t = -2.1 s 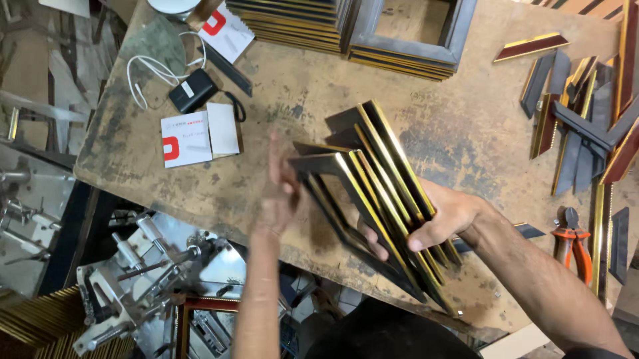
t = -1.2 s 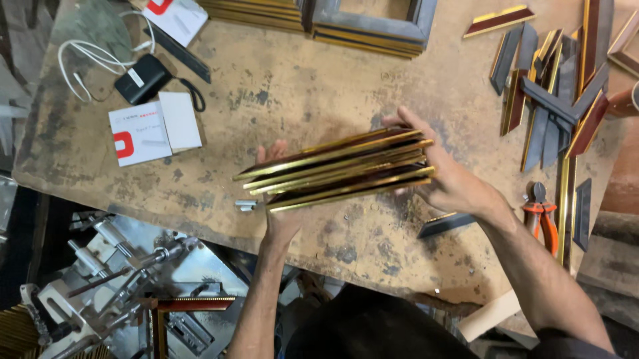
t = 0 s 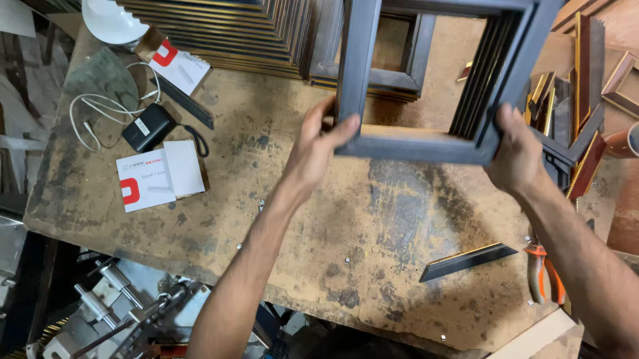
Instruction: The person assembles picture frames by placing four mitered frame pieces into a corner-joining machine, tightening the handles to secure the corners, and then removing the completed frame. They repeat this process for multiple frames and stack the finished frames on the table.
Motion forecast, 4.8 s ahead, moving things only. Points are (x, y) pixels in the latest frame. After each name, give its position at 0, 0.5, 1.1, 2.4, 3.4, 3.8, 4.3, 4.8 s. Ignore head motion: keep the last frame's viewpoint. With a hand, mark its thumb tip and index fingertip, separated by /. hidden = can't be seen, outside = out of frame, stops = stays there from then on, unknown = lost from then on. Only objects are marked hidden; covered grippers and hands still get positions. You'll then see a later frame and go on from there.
stack of black and gold picture frames: (434, 70) (395, 33) (384, 40) (376, 38) (375, 43) (373, 41) (369, 41) (367, 37)
left hand: (348, 124)/(330, 103) (339, 42)/(342, 58) (307, 211)/(295, 199) (320, 79)/(293, 67) (294, 90)/(309, 81) (296, 89)/(292, 80) (291, 82)/(290, 104) (282, 85)/(296, 86)
right hand: (506, 109)/(476, 100) (461, 34)/(431, 38) (454, 23)/(424, 29) (475, 35)/(465, 22) (454, 36)/(420, 38) (462, 39)/(445, 27) (446, 43)/(433, 34) outside

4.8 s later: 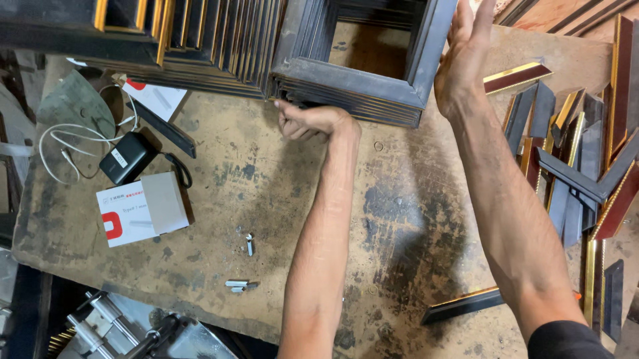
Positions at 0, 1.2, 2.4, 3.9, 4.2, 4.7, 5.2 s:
stack of black and gold picture frames: (361, 50) (355, 64) (363, 63) hidden hidden hidden hidden
left hand: (265, 108)/(284, 103) (342, 137)/(350, 133) (366, 150)/(376, 150) outside outside outside outside
right hand: (494, 2)/outside (365, 36)/(372, 42) (337, 26)/(373, 45) outside outside outside outside/(241, 355)

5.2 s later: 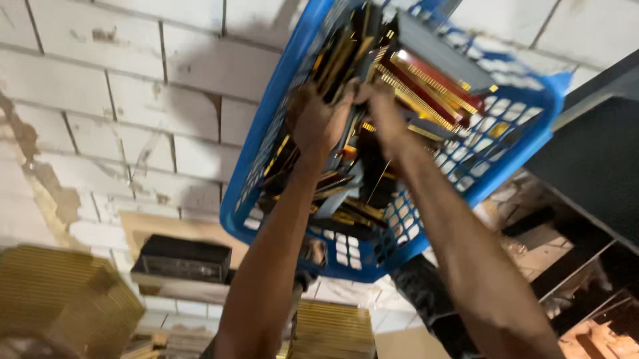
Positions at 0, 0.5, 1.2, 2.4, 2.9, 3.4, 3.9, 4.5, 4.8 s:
bundle of mitered moulding pieces: (374, 85) (370, 76) (371, 78) (396, 120) (390, 118) (398, 123) (405, 143) (432, 167) outside
left hand: (359, 81)/(308, 77) (373, 93)/(313, 77) (363, 112)/(322, 72) (399, 146)/(373, 150) (407, 152)/(362, 158) (407, 154)/(386, 145) (425, 172)/(412, 180) (453, 232)/(378, 177) outside/(384, 316)
right hand: (352, 96)/(363, 79) (356, 124)/(362, 86) (340, 136)/(368, 85) (423, 149)/(445, 86) (400, 145)/(427, 68) (410, 142)/(437, 86) (426, 176)/(432, 117) (459, 228)/(449, 173) outside/(534, 283)

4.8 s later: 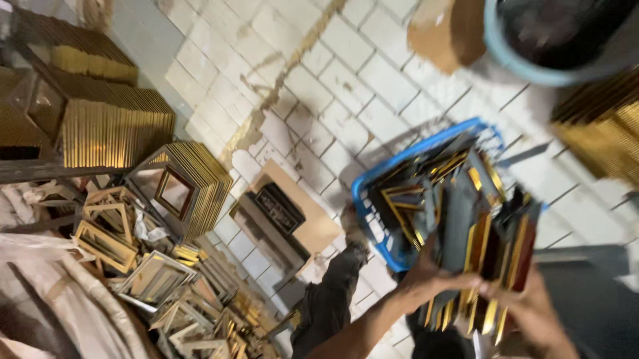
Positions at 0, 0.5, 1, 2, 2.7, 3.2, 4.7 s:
bundle of mitered moulding pieces: (481, 254) outside outside outside outside outside outside
left hand: (474, 285)/(431, 242) outside outside outside outside outside outside
right hand: (486, 289)/(499, 257) outside/(530, 327) outside outside outside outside unknown

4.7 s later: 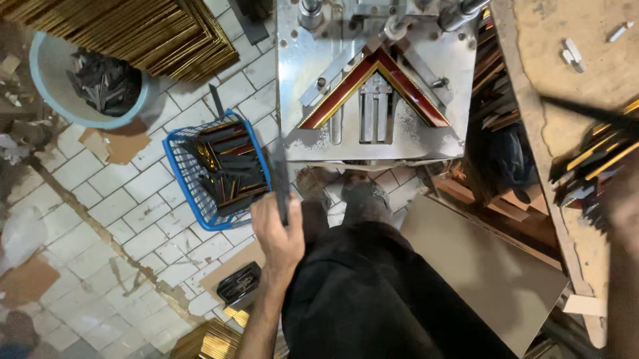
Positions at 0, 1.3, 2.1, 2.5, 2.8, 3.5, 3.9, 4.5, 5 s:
red and gold mitered moulding piece: (281, 175) (349, 78) (349, 79) hidden hidden hidden hidden hidden hidden
red and gold mitered moulding piece: (589, 112) (411, 96) (396, 84) hidden hidden hidden hidden hidden hidden
red and gold picture frame assembly: (376, 75) (376, 75) (376, 75) (374, 132) (367, 148) (378, 120) (359, 133) (364, 184) (379, 123)
left hand: (295, 198)/(289, 195) (339, 102)/(335, 88) (347, 99)/(344, 83) (375, 165)/(384, 147) (321, 139)/(312, 128) (347, 85)/(337, 65) (334, 208)/(334, 202) (369, 100)/(359, 115) (341, 103)/(337, 87)
right hand: (614, 152)/(629, 143) (422, 132)/(428, 117) (395, 98)/(406, 90) (403, 131)/(410, 119) (412, 128)/(419, 113) (393, 97)/(406, 75) (408, 126)/(412, 89) (414, 111)/(406, 84) (396, 109)/(405, 90)

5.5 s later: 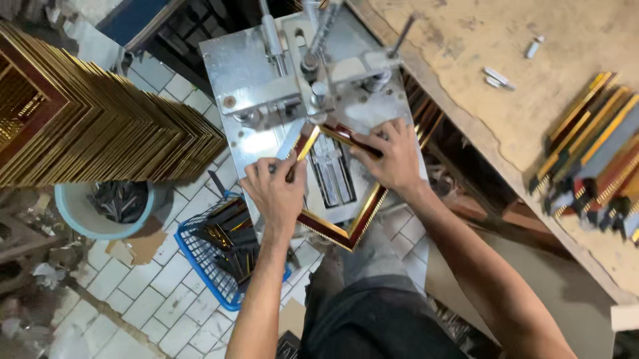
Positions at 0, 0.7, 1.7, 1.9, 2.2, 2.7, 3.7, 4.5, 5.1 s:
bundle of mitered moulding pieces: (594, 155) (594, 155) (594, 155) (594, 155) (594, 155) (594, 155) (594, 155) (599, 210) (606, 207)
red and gold picture frame assembly: (334, 184) (481, 58) outside stops
strip of silver V-nails: (496, 77) (496, 77) (364, 171) (335, 145) (336, 142) hidden hidden hidden hidden
left hand: (302, 159)/(291, 150) (333, 239)/(322, 226) (333, 190)/(310, 168) (346, 184)/(318, 148) (350, 181)/(320, 149) (339, 189)/(335, 193) (311, 188)/(307, 182) (617, 193)/(598, 172) (599, 186)/(573, 179)
right hand: (349, 151)/(352, 131) (534, 113)/(512, 109) (375, 176)/(365, 162) (345, 149)/(339, 138) (333, 142)/(345, 140) (334, 172)/(341, 167) (470, 215)/(468, 198) outside outside

